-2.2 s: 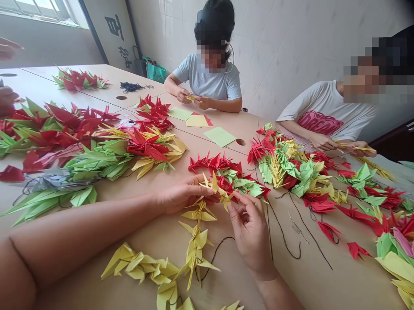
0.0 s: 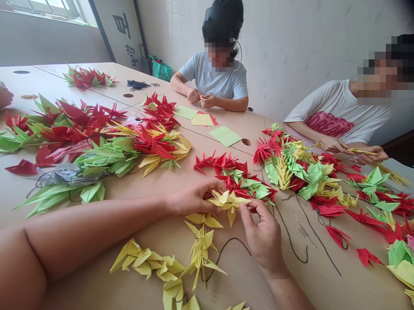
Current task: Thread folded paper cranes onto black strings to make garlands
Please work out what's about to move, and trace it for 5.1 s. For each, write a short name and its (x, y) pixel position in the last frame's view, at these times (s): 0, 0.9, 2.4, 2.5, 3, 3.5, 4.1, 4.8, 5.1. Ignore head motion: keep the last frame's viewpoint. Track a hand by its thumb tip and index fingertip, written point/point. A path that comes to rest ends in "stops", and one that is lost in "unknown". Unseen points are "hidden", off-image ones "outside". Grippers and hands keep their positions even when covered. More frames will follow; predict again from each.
yellow paper crane garland on black string: (210, 224) (209, 226) (211, 226) (211, 226) (217, 230) (220, 228) (219, 225) (218, 219) (216, 221)
left hand: (225, 212)/(229, 197) (227, 208)/(227, 201) (224, 195)/(226, 186) (223, 194)/(225, 185) (225, 214)/(233, 191) (223, 216)/(233, 187) (223, 206)/(230, 185) (221, 195)/(223, 179) (220, 193)/(223, 179)
right hand: (242, 205)/(242, 207) (229, 214)/(232, 208) (232, 220)/(228, 217) (231, 223)/(228, 217) (235, 210)/(234, 214) (235, 213)/(236, 206) (234, 217)/(229, 216) (227, 219)/(223, 209) (213, 241)/(217, 211)

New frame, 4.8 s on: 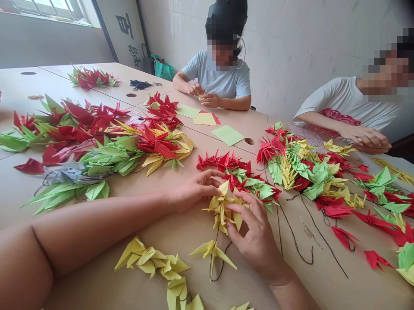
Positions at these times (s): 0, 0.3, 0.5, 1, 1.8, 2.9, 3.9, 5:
yellow paper crane garland on black string: (222, 219) (219, 221) (219, 221) (218, 223) (214, 229) (214, 229) (213, 226) (212, 222)
left hand: (224, 194)/(227, 179) (224, 192)/(226, 179) (225, 190)/(228, 179) (229, 188)/(230, 188) (224, 210)/(231, 205) (222, 212)/(233, 205) (230, 206)/(224, 205) (227, 197)/(227, 202)
right hand: (231, 218)/(227, 208) (217, 240)/(221, 210) (223, 228)/(225, 204) (251, 200)/(252, 193) (233, 209)/(228, 202) (238, 211)/(234, 205) (235, 203)/(227, 201) (238, 204)/(242, 206)

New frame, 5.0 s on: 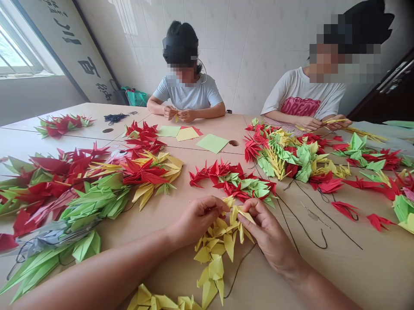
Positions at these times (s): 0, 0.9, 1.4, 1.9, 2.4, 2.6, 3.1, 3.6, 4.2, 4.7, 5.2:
left hand: (226, 208)/(228, 214) (227, 223)/(240, 208) (228, 213)/(235, 207) (221, 206)/(224, 200) (228, 210)/(224, 203) (229, 212)/(227, 205) (232, 220)/(237, 214) (235, 227)/(240, 216) (232, 218)/(224, 211) (227, 208)/(217, 203) (224, 206)/(220, 210)
right hand: (239, 213)/(244, 213) (235, 216)/(233, 198) (232, 222)/(232, 199) (233, 225)/(230, 198) (237, 218)/(230, 203) (237, 218)/(231, 206) (235, 222)/(232, 209) (236, 217)/(235, 218) (234, 216)/(234, 214) (237, 218)/(233, 209) (234, 218)/(230, 219)

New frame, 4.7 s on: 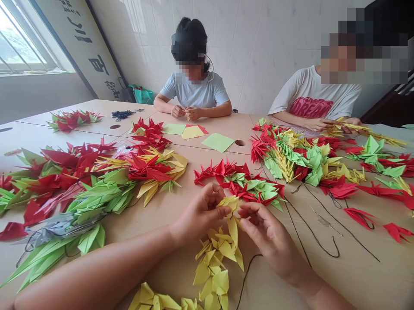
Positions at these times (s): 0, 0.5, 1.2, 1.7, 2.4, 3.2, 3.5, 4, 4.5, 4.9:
yellow paper crane garland on black string: (221, 248) (222, 247) (226, 248) (225, 248) (225, 248) (223, 239) (225, 238) (228, 237) (229, 240) (230, 244)
left hand: (234, 208)/(223, 203) (230, 206)/(226, 210) (244, 240)/(242, 223) (241, 223)/(233, 215) (241, 221)/(238, 214) (235, 208)/(232, 203) (236, 212)/(232, 207) (233, 207)/(230, 202) (240, 216)/(236, 211) (241, 232)/(238, 218)
right hand: (243, 220)/(239, 209) (240, 219)/(236, 219) (244, 222)/(237, 223) (251, 220)/(244, 210) (238, 219)/(235, 221) (240, 222)/(235, 207) (243, 221)/(240, 226) (248, 216)/(241, 218) (246, 220)/(235, 219) (243, 220)/(237, 218)

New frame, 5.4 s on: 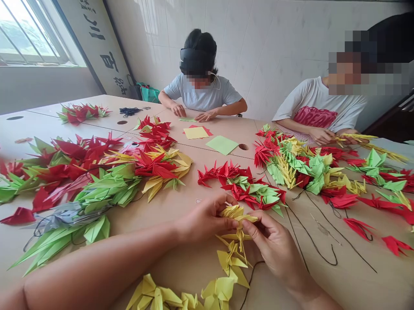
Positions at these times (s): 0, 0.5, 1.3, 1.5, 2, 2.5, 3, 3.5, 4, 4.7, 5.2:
yellow paper crane garland on black string: (234, 245) (239, 246) (240, 244) (240, 245) (235, 234) (237, 237) (238, 242) (238, 237) (233, 225) (227, 212) (243, 218)
left hand: (243, 223)/(236, 211) (243, 221)/(244, 215) (242, 216)/(244, 214) (243, 227)/(241, 216) (237, 205)/(232, 197) (240, 223)/(239, 211) (244, 234)/(237, 217) (241, 219)/(235, 210) (237, 204)/(228, 196) (230, 195)/(224, 188) (231, 193)/(223, 189)
right hand: (242, 220)/(241, 224) (241, 220)/(238, 219) (240, 218)/(240, 221) (241, 219)/(241, 219) (241, 220)/(239, 224) (244, 218)/(244, 222) (238, 223)/(242, 228) (248, 214)/(240, 220) (241, 224)/(241, 210) (242, 228)/(243, 195) (250, 216)/(240, 200)

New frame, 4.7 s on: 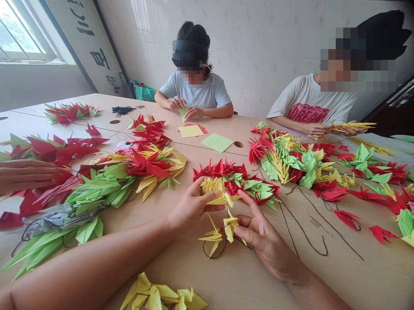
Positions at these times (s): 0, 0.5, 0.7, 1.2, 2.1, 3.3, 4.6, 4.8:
yellow paper crane garland on black string: (221, 208) (237, 214) (239, 214) (236, 214) (236, 211) (229, 223) (225, 216) (223, 214)
left hand: (224, 192)/(218, 185) (225, 190)/(217, 187) (226, 190)/(217, 186) (228, 196)/(220, 190) (224, 192)/(220, 185) (235, 213)/(229, 206) (232, 204)/(227, 204) (232, 201)/(225, 200)
right hand: (236, 223)/(237, 192) (244, 212)/(235, 197) (246, 211)/(235, 202) (244, 208)/(241, 216) (246, 206)/(242, 213) (239, 214)/(240, 217) (239, 212)/(233, 202) (231, 219)/(229, 203)

